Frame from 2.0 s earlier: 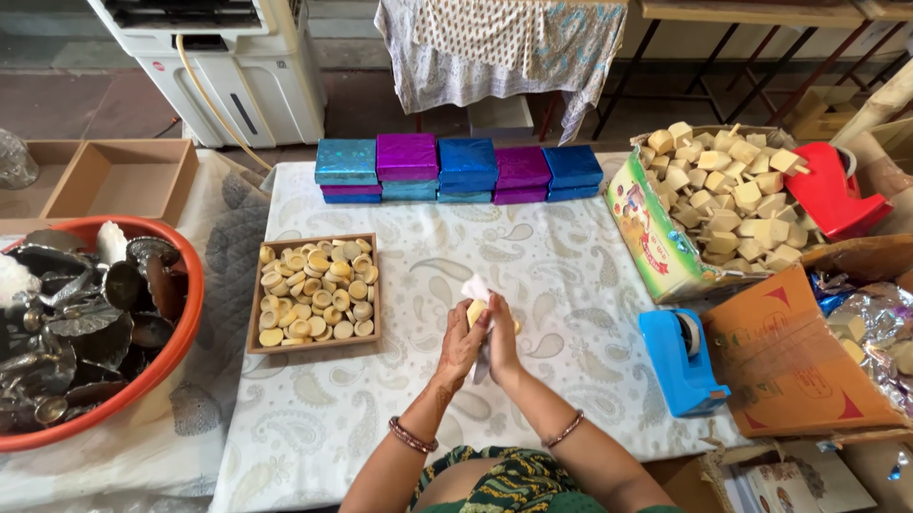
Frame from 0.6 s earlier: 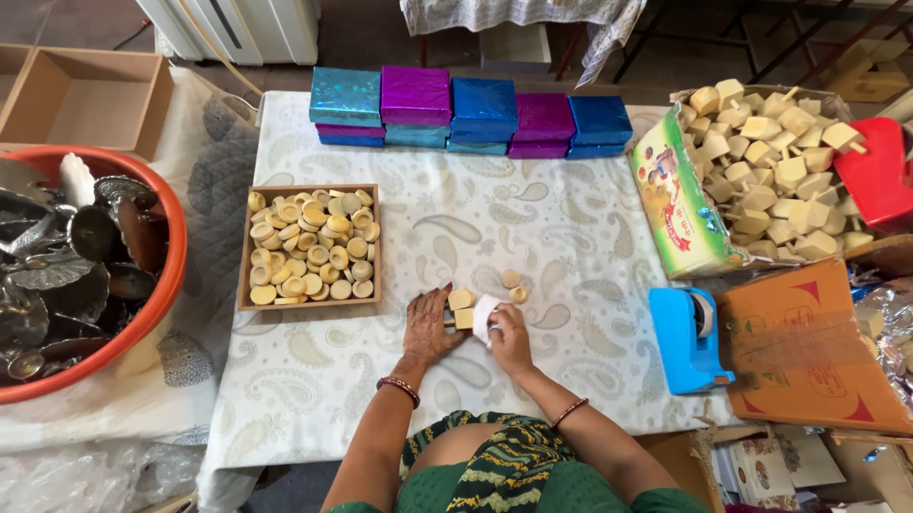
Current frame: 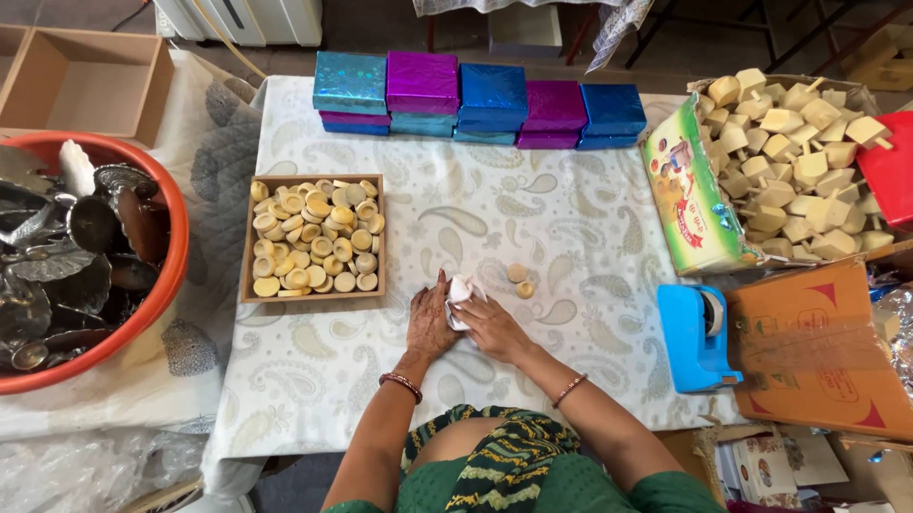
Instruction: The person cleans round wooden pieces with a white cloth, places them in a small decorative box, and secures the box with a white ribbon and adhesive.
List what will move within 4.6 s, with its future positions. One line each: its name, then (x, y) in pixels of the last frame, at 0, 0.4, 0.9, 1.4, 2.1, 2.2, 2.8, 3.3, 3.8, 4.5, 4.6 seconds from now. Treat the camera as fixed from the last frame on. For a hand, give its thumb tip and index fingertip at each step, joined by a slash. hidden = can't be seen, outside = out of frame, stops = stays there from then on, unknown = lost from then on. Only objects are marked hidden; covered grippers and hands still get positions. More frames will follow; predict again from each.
white cloth: (462, 296) (465, 297) (464, 303) (464, 285) (461, 276) (461, 269) (453, 284) (483, 295) (477, 303) (459, 310) (457, 304)
left hand: (469, 330)/(438, 269) (465, 319)/(453, 280) (448, 323)/(454, 280) (458, 327)/(448, 275) (461, 322)/(447, 281) (466, 325)/(446, 280) (471, 336)/(446, 280) (469, 326)/(448, 272) (460, 326)/(450, 273) (459, 320)/(453, 282) (449, 319)/(451, 283)
right hand: (466, 331)/(456, 310) (464, 323)/(462, 308) (459, 351)/(462, 321) (463, 312)/(456, 299) (445, 315)/(452, 279) (445, 311)/(454, 275) (457, 309)/(455, 288) (490, 308)/(485, 284) (475, 322)/(480, 301) (454, 352)/(455, 313) (448, 346)/(457, 315)

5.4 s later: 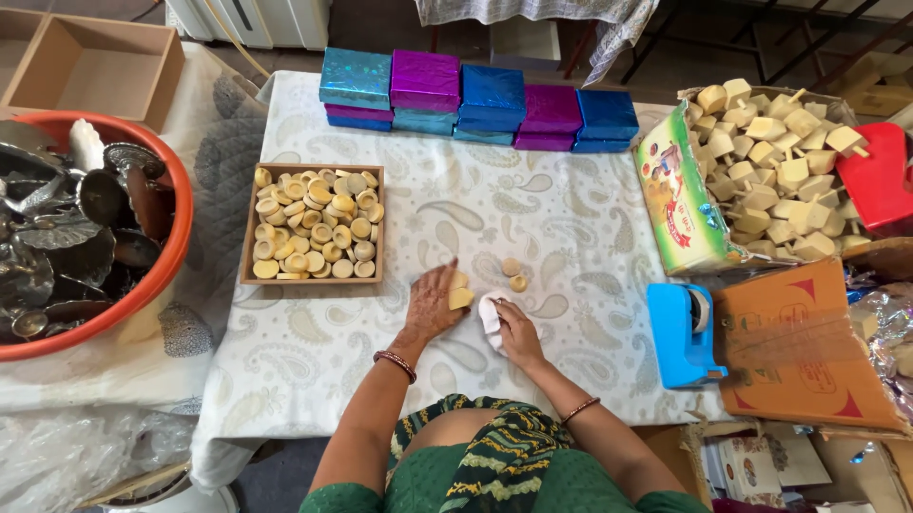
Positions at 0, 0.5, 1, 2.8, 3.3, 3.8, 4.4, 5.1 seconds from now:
white cloth: (491, 315) (476, 268) (506, 281) (527, 268) stops
wooden spinning top: (459, 299) (458, 283) (481, 292) hidden hidden hidden (454, 249) (420, 275)
wooden spinning top: (458, 281) hidden hidden hidden hidden hidden (450, 227) (409, 255)
small foil-lined box base: hidden hidden hidden (810, 430) (747, 446) (754, 428) (699, 476) (447, 331)
printed box lid: hidden hidden hidden (818, 427) (755, 446) (752, 420) (686, 475) (445, 323)
left hand: (469, 311)/(453, 258) (445, 271)/(467, 267) (489, 295)/(482, 265) unknown
right hand: (501, 324)/(490, 303) (481, 251)/(479, 246) (528, 254)/(510, 260) (778, 447)/(784, 443) (747, 457)/(766, 482) (745, 427)/(774, 453) (716, 472)/(746, 443) (469, 313)/(486, 317)

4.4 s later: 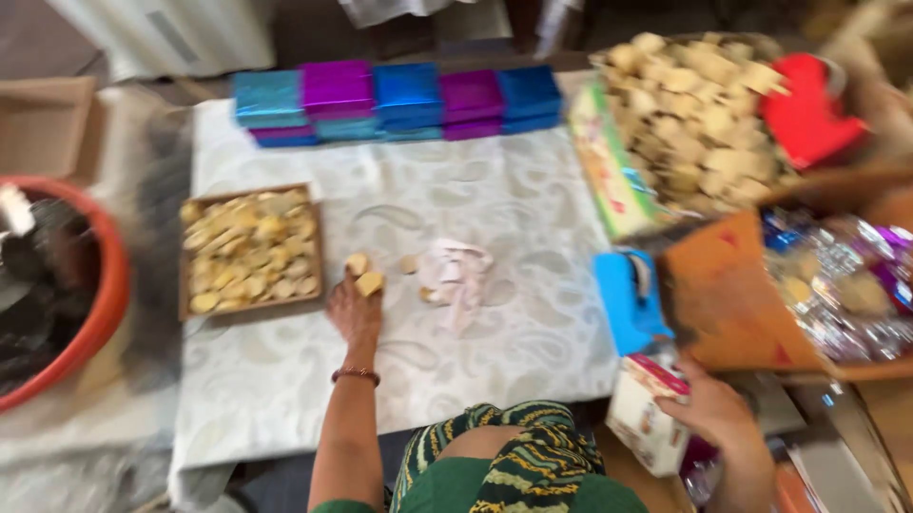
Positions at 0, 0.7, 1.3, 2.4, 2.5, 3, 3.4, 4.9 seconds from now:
white cloth: (456, 276) (456, 276) (433, 293) (423, 291) (423, 291) (423, 291) (423, 291) (403, 332)
wooden spinning top: (369, 284) (331, 325) stops
wooden spinning top: (357, 265) (311, 311) stops
small foil-lined box base: (652, 415) (381, 365) (384, 339) (382, 348) (382, 345) (384, 346) (391, 344) (381, 344)
printed box lid: (642, 418) (376, 359) (377, 338) (352, 355) (315, 377) (267, 403) (259, 403) (259, 403)
round wooden piece: hidden hidden hidden hidden hidden hidden (274, 323) (266, 383)
left hand: (383, 283)/(346, 267) (383, 400)/(346, 341) (395, 373)/(344, 329) (325, 360)/(317, 342) (292, 365)/(283, 357) (243, 391)/(201, 390) (281, 331)/(265, 321) (391, 379)/(359, 334)
right hand: (662, 407)/(684, 369) (401, 339)/(421, 336) (433, 312)/(428, 298) (401, 338)/(389, 306) (408, 321)/(402, 293) (407, 343)/(402, 322) (422, 328)/(419, 313) (381, 383)/(386, 369)

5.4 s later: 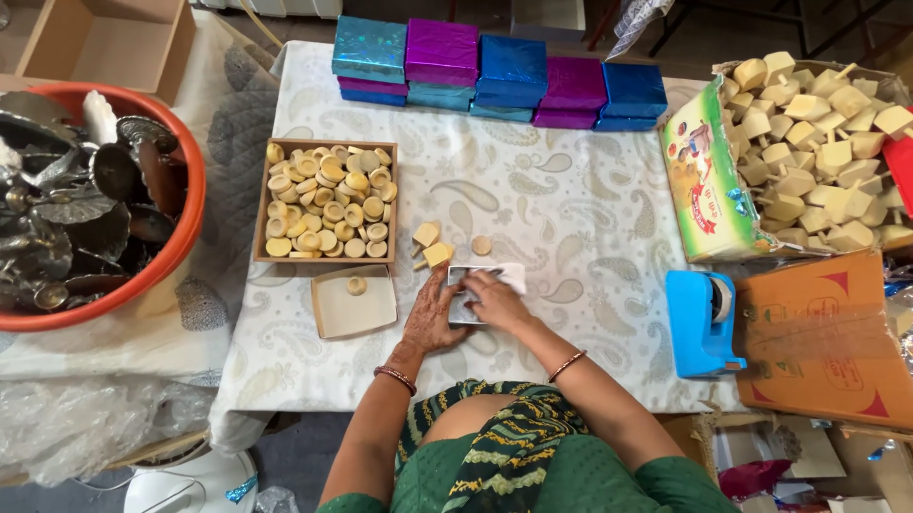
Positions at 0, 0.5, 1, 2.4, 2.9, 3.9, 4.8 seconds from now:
white cloth: (499, 279) (492, 301) (487, 278) (490, 273) (492, 275) (472, 286) (475, 282)
small foil-lined box base: (478, 295) (491, 304) (498, 283) stops
left hand: (472, 329)/(458, 283) (482, 338)/(471, 283) (485, 315)/(458, 257) stops
right hand: (468, 304)/(462, 280) (488, 321)/(492, 300) (475, 301)/(471, 289) (494, 284)/(491, 265) (503, 290)/(493, 280) (473, 293)/(466, 272) (477, 293)/(478, 262)

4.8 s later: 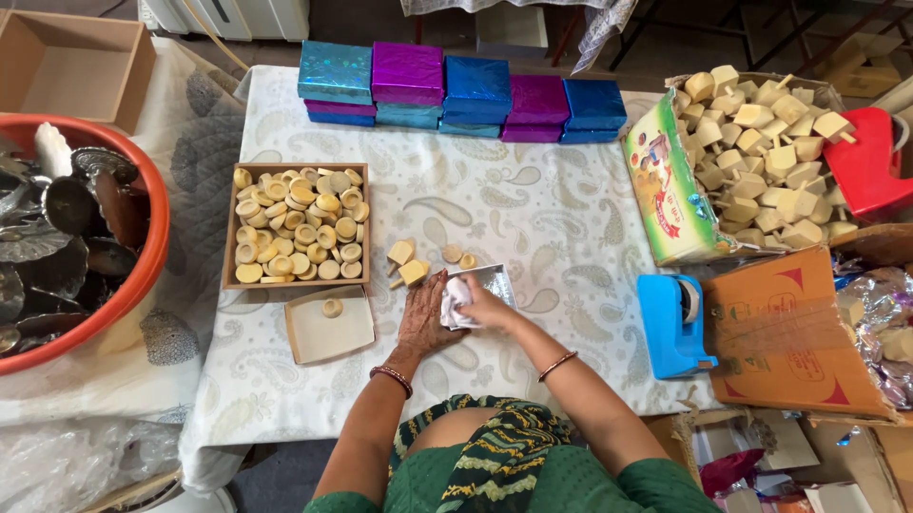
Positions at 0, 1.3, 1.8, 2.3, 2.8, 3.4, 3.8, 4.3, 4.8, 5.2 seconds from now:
white cloth: (455, 299) (462, 299) (481, 286) (469, 290) (462, 298) (472, 299) (465, 292) (466, 296) (466, 291) (479, 294)
right hand: (458, 310)/(457, 279) (478, 315)/(469, 301) (482, 312)/(483, 307) (474, 306)/(472, 288) (465, 291)/(460, 285) (485, 313)/(473, 314) (457, 313)/(450, 296) (471, 312)/(472, 298) (468, 313)/(465, 290) (479, 307)/(479, 294)

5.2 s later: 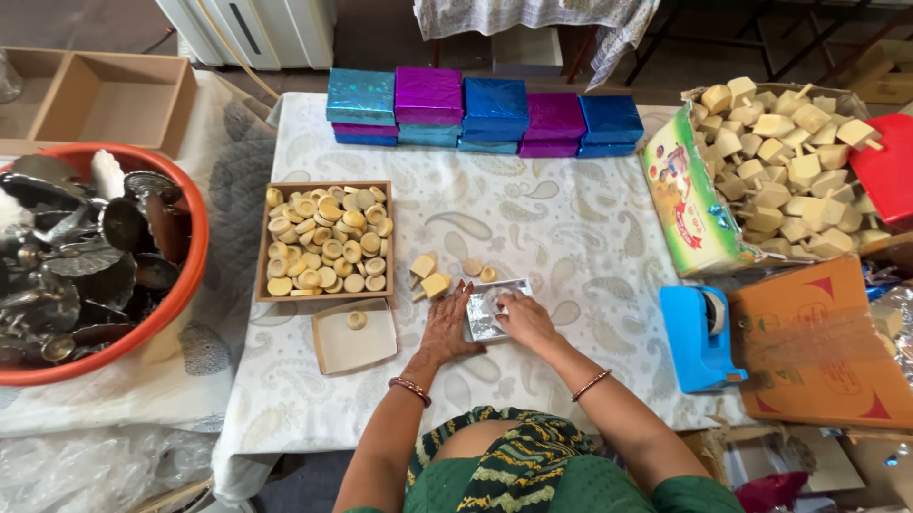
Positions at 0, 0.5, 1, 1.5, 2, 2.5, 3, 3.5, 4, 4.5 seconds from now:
white cloth: (498, 304) (489, 314) (472, 284) (507, 301) (503, 297) (483, 332) (462, 289) (482, 296) (484, 304) (534, 322)
wooden spinning top: (434, 285) (446, 286) (467, 292) (492, 299) (481, 305) stops
wooden spinning top: (422, 265) (422, 265) (422, 265) (422, 265) (422, 265) (434, 276) (448, 289) (463, 304) (477, 317) (513, 324)
small foil-lined box base: (499, 309) (507, 314) (512, 327) (512, 327) (508, 313) (513, 321) stops
left hand: (483, 352)/(468, 282) (451, 308)/(445, 279) (473, 299)/(474, 279) (492, 316)/(482, 290) (483, 339)/(465, 277) (443, 282)/(437, 255) (461, 293)/(473, 287) (446, 305)/(459, 292) (474, 315)/(480, 317) (508, 321)/(499, 318)
right hand: (499, 317)/(499, 304) (492, 330)/(478, 314) (474, 306)/(467, 288) (495, 301)/(495, 286) (505, 311)/(497, 290) (507, 349)/(488, 342) (460, 313)/(456, 293) (487, 316)/(479, 297) (489, 322)/(477, 309) (515, 348)/(523, 316)

